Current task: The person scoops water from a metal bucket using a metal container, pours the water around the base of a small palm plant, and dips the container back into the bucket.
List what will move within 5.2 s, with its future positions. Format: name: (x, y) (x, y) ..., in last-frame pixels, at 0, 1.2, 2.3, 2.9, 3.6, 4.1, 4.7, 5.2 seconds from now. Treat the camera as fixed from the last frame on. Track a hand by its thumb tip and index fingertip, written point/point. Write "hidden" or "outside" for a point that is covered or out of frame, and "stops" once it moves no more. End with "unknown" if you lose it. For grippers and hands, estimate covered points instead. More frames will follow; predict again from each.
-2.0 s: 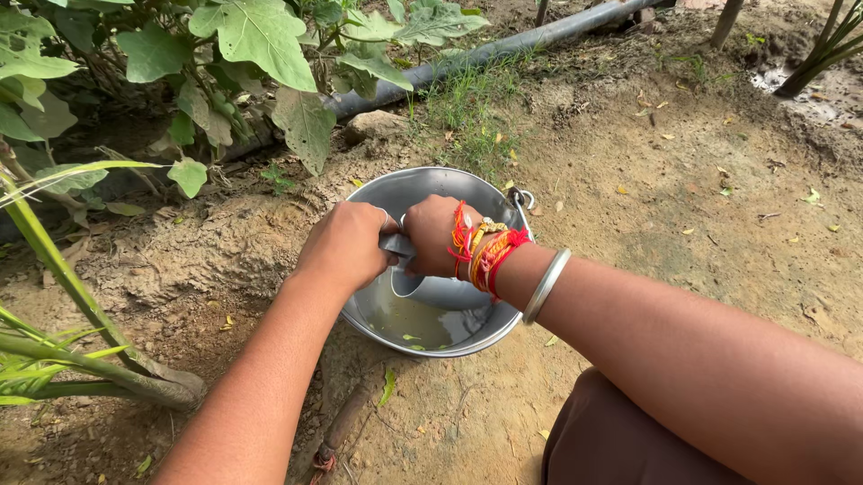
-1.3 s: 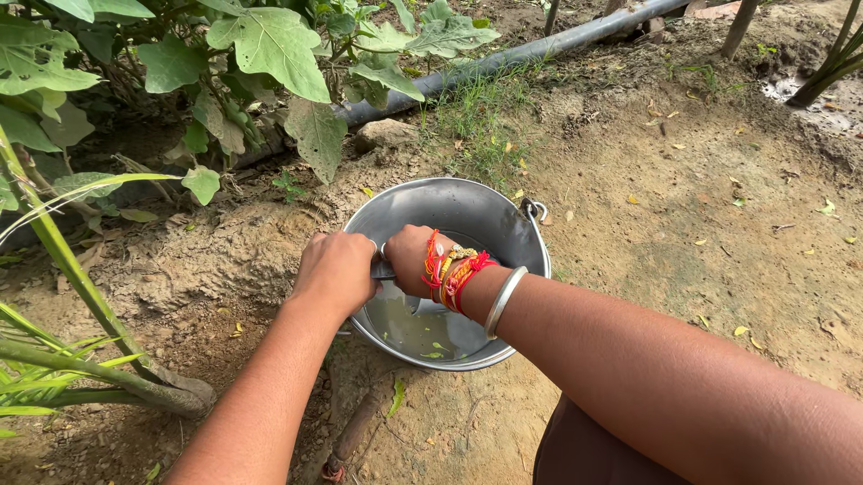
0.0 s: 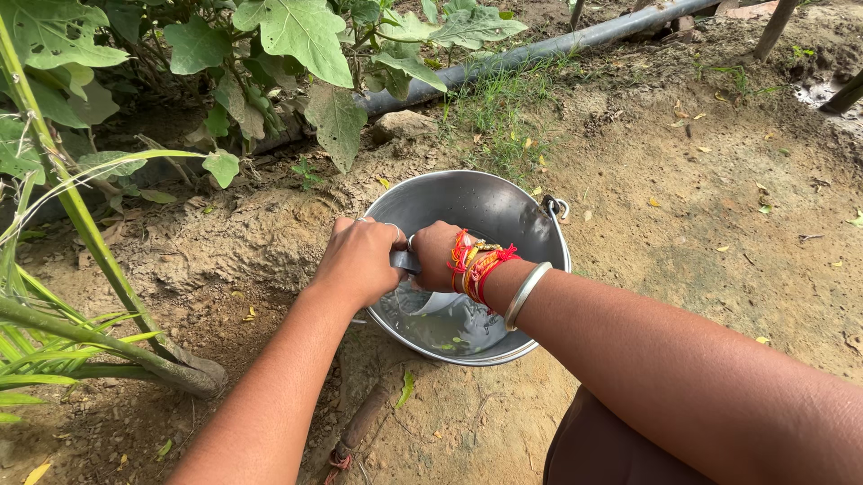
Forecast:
metal mug with hooked handle: (423, 290) (462, 261) (72, 363) (213, 248) (229, 313) (232, 319) (230, 350) (246, 342)
left hand: (396, 276)/(403, 244) (452, 183)/(449, 185) outside (316, 327)/(327, 310) (114, 392)/(117, 387) (165, 415)/(164, 425) (160, 350)/(148, 345) (168, 330)/(126, 342)
right hand: (417, 285)/(428, 267) (450, 200)/(473, 184) (12, 169)/(37, 155) (228, 210)/(250, 171) (200, 254)/(203, 228) (205, 270)/(211, 243) (198, 306)/(212, 279) (204, 308)/(219, 279)

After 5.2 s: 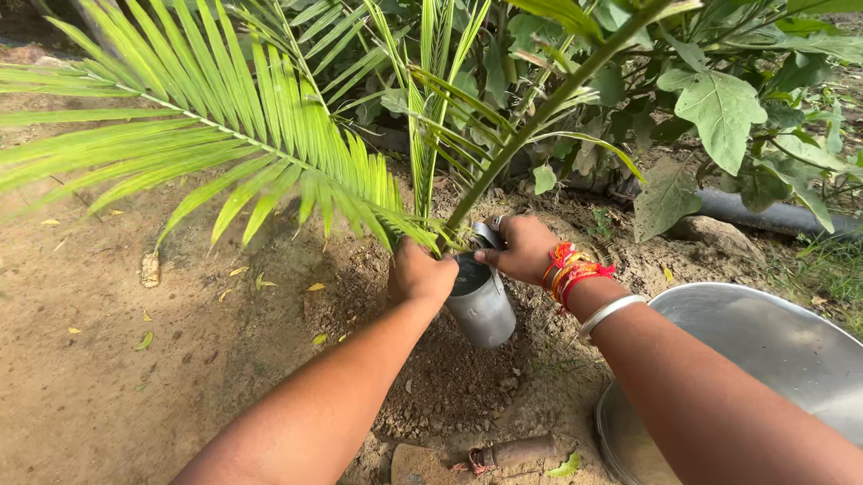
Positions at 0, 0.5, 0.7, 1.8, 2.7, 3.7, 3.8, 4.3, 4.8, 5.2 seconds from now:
metal mug with hooked handle: (480, 303) (481, 295) (481, 287) (481, 281) stops
left hand: (446, 256)/(420, 246) (499, 319)/(468, 303) (523, 312)/(476, 298) (519, 294)/(456, 269) (523, 297)/(468, 276) (521, 295)/(469, 286) stops
right hand: (479, 260)/(498, 248) (490, 248)/(506, 236) (492, 244)/(505, 228) (489, 235)/(502, 212) (486, 233)/(498, 208) (482, 230)/(500, 204) (482, 232)/(500, 204) (481, 235)/(495, 211) stops

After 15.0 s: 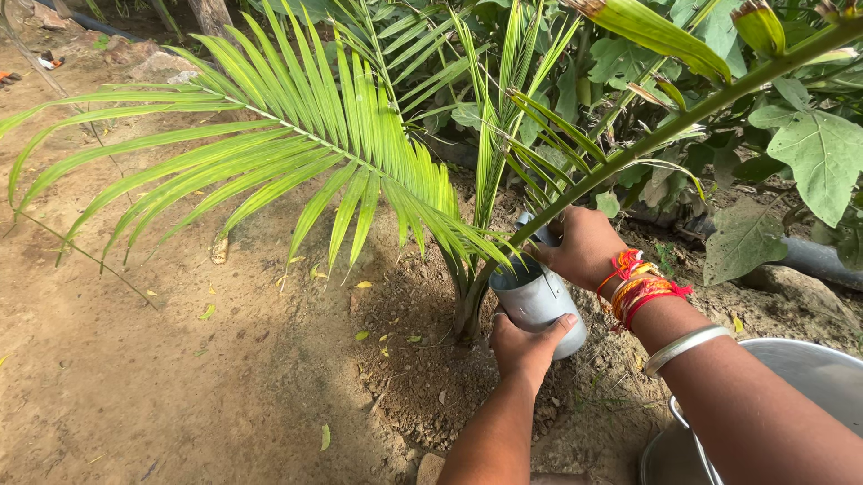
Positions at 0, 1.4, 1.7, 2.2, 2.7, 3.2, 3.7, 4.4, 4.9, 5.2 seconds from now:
left hand: (573, 318)/(526, 305) (571, 320)/(523, 308) (573, 322)/(525, 308) (572, 320)/(526, 308) (592, 316)/(541, 309) (591, 313)/(541, 310) stops

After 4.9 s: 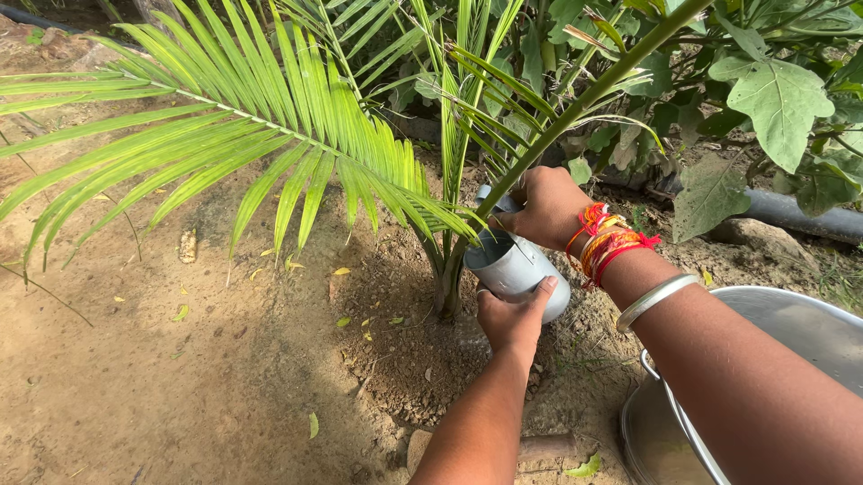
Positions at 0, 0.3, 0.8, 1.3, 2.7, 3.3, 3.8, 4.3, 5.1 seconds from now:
metal mug with hooked handle: (516, 271) (516, 272) (516, 273) (516, 272) (536, 292) (569, 356) (566, 351) (555, 399) (491, 318)
left hand: (553, 277)/(506, 280) (554, 278)/(507, 281) (555, 283)/(500, 273) (550, 290)/(493, 265) (572, 300)/(518, 268) (614, 377)/(556, 322) (604, 365)/(543, 304) (586, 421)/(554, 351) (519, 349)/(468, 287)
right hand: (496, 224)/(507, 205) (496, 225)/(506, 204) (501, 227)/(515, 202) (524, 251)/(534, 197) (545, 220)/(559, 194) (598, 254)/(615, 233) (580, 294)/(597, 251) (545, 345)/(542, 304) (548, 335)/(542, 279)

